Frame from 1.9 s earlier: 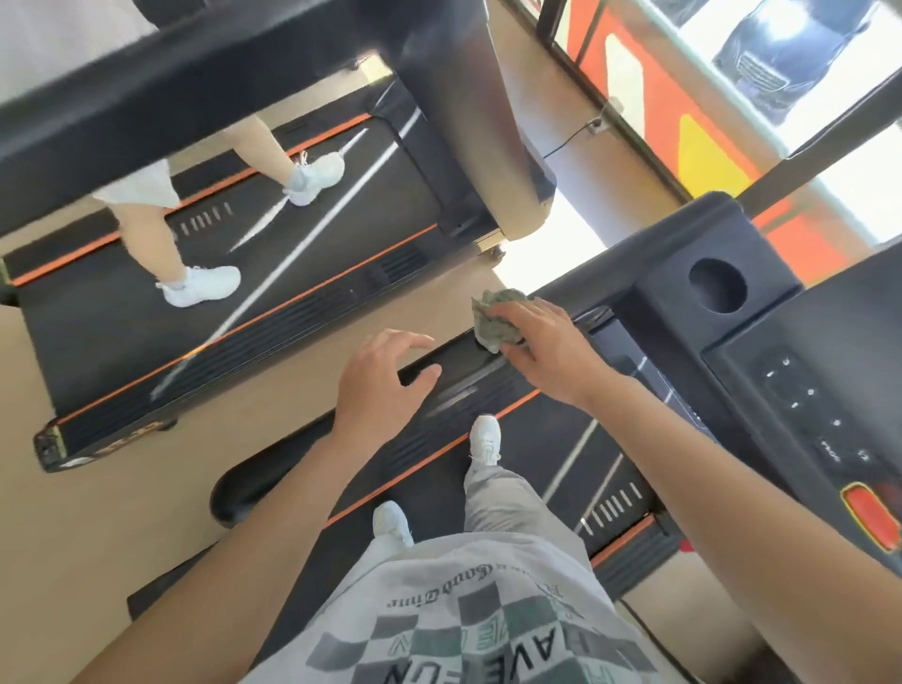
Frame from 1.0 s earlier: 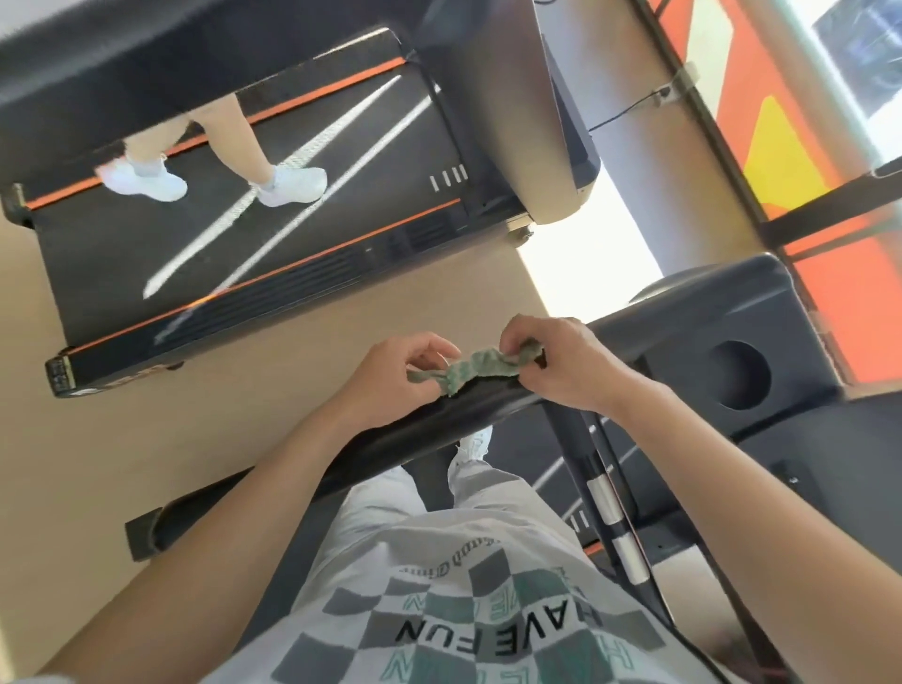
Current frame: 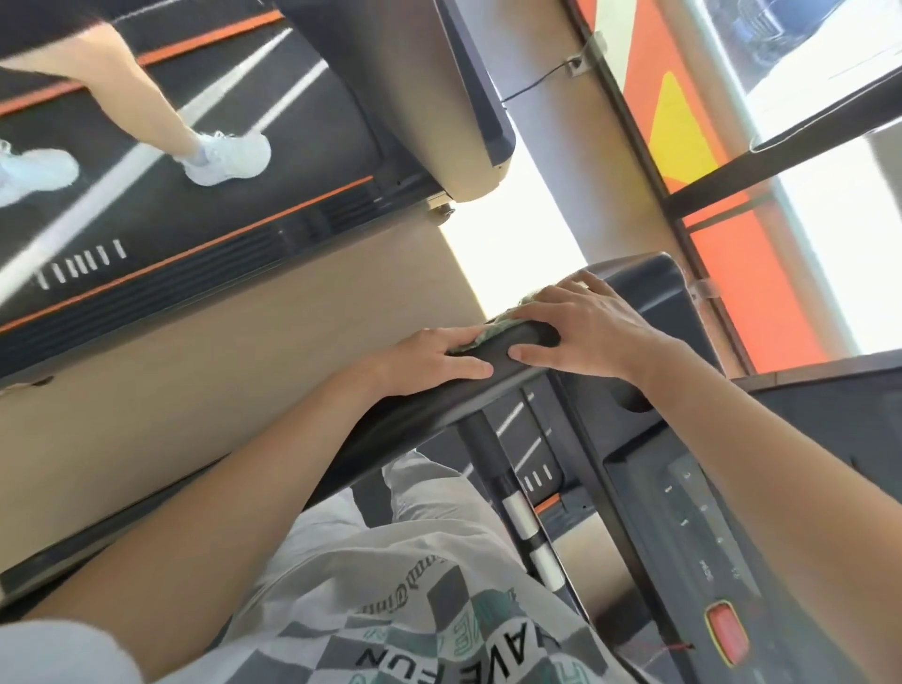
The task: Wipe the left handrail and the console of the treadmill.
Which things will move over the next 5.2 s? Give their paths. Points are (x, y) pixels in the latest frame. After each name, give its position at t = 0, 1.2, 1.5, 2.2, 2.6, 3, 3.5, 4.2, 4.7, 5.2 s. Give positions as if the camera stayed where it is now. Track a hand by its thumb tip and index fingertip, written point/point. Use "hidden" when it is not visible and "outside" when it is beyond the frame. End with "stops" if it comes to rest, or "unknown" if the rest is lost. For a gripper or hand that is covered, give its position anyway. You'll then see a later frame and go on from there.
green cleaning cloth: (493, 327) (394, 382) (366, 387) (279, 440) (224, 479) (113, 545) outside (96, 553) (87, 590) (253, 503)
left hand: (491, 364)/(508, 334) (369, 413)/(384, 391) (349, 376)/(304, 412) (261, 462)/(274, 446) (212, 514)/(214, 482) (98, 583)/(107, 538) outside (55, 596)/(72, 544) (44, 655)/(60, 618) (219, 541)/(207, 511)
right hand: (512, 346)/(511, 314) (416, 391)/(419, 379) (390, 365)/(425, 361) (289, 439)/(280, 437) (250, 492)/(236, 463) (132, 534)/(129, 518) (16, 634)/(16, 585) (123, 585)/(128, 517) (128, 672)/(109, 580) (289, 522)/(267, 488)

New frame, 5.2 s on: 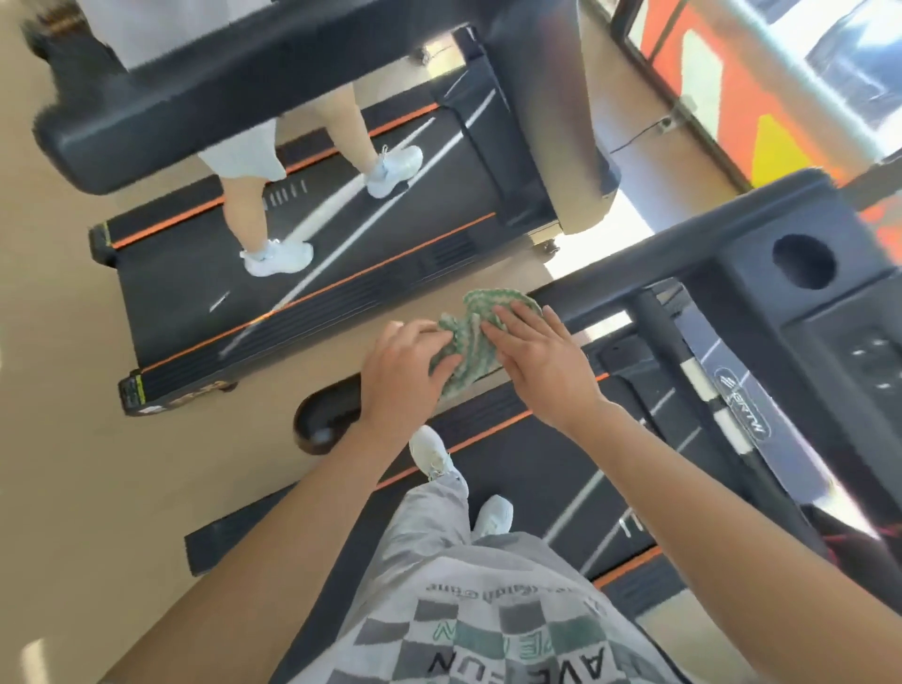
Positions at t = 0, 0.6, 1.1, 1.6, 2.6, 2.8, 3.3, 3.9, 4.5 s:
green cleaning cloth: (479, 333) (531, 321) (452, 367) (511, 346) (374, 539) (459, 675) outside outside outside
left hand: (456, 357)/(445, 339) (499, 353)/(501, 319) (412, 397)/(415, 362) (468, 373)/(484, 333) (354, 522)/(357, 517) (438, 629)/(449, 627) outside outside outside
right hand: (503, 353)/(488, 324) (560, 334)/(552, 322) (474, 393)/(473, 381) (513, 376)/(539, 345) (378, 553)/(378, 552) outside outside outside outside

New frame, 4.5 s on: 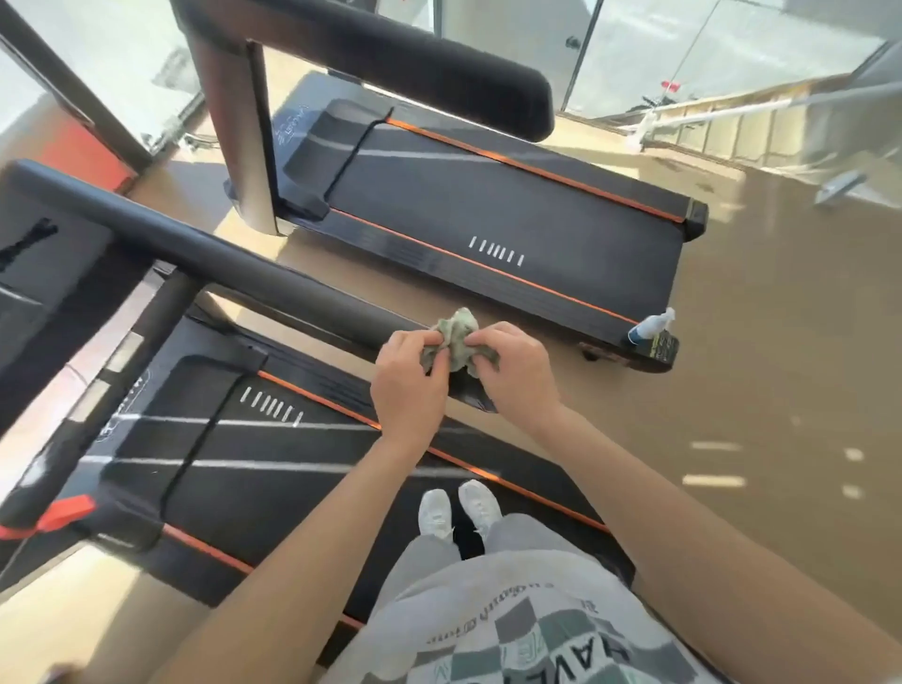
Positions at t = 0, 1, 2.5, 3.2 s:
green cleaning cloth: (457, 338) (669, 441) (796, 269) (733, 255)
left hand: (441, 352)/(438, 342) (639, 441)/(620, 436) (803, 242)/(796, 247) (710, 253)/(717, 247)
right hand: (482, 356)/(468, 344) (685, 462)/(703, 451) (798, 264)/(790, 258) (738, 246)/(741, 245)

